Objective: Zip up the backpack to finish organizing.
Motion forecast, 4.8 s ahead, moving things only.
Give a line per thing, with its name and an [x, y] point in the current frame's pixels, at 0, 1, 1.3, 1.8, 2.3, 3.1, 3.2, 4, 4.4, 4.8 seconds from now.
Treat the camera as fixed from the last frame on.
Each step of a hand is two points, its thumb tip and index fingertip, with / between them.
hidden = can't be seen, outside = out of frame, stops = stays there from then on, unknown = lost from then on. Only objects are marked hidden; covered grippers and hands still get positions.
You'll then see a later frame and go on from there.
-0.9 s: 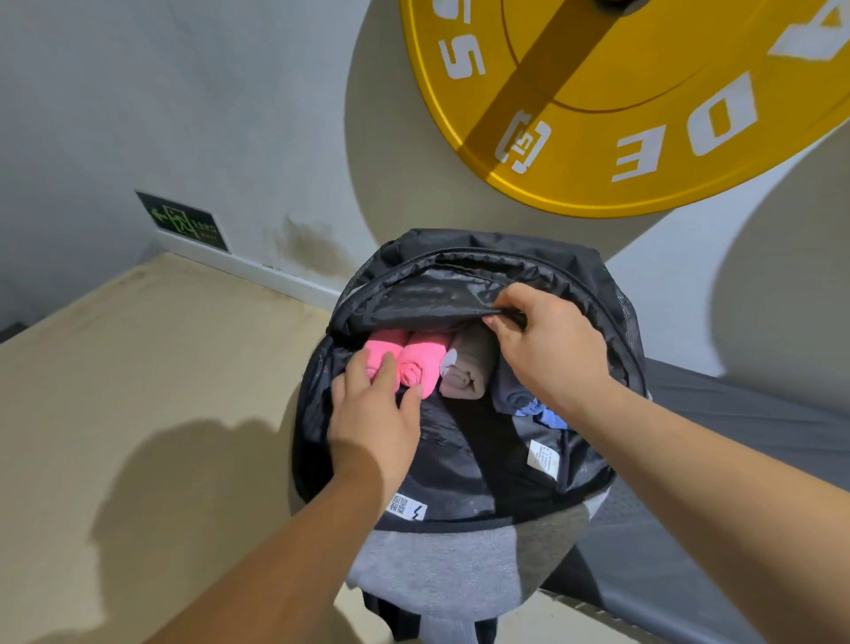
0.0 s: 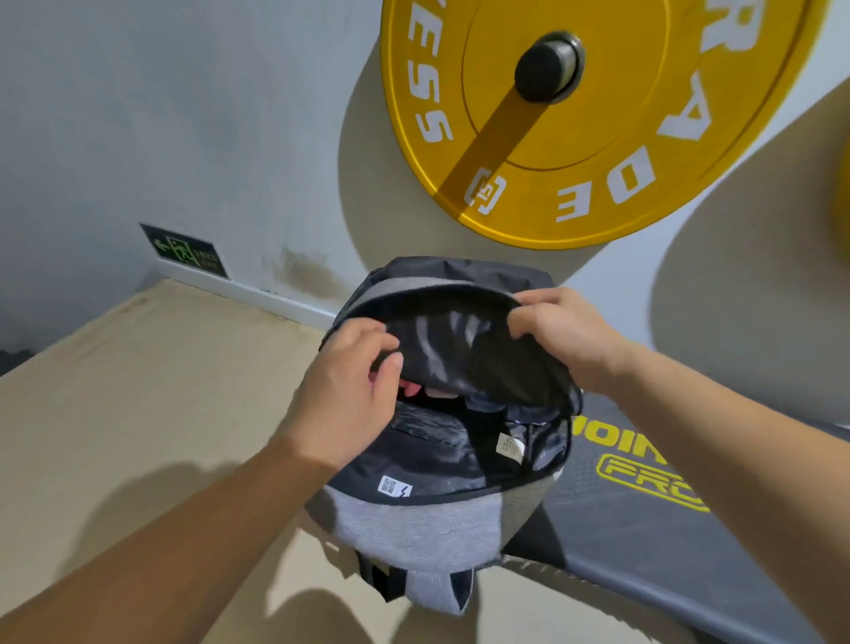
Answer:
grey and black backpack: [445, 418] [473, 434] [472, 434] [479, 430] [462, 426] [467, 430] [469, 430] [474, 427] [468, 429] [479, 423]
left hand: [392, 356]/[397, 345] [392, 453]/[384, 448] [327, 407]/[339, 385] [333, 390]/[329, 400] [361, 501]/[356, 521] [389, 517]/[387, 557] [396, 516]/[401, 557] [419, 542]/[426, 577] [344, 507]/[327, 563] [561, 517]/[533, 500]
right hand: [515, 339]/[502, 333] [417, 442]/[418, 403] [370, 441]/[366, 395] [355, 403]/[355, 379] [357, 399]/[350, 373] [427, 540]/[415, 531] [405, 591]/[409, 555] [460, 587]/[475, 579] [584, 522]/[592, 521] [583, 521]/[600, 526]

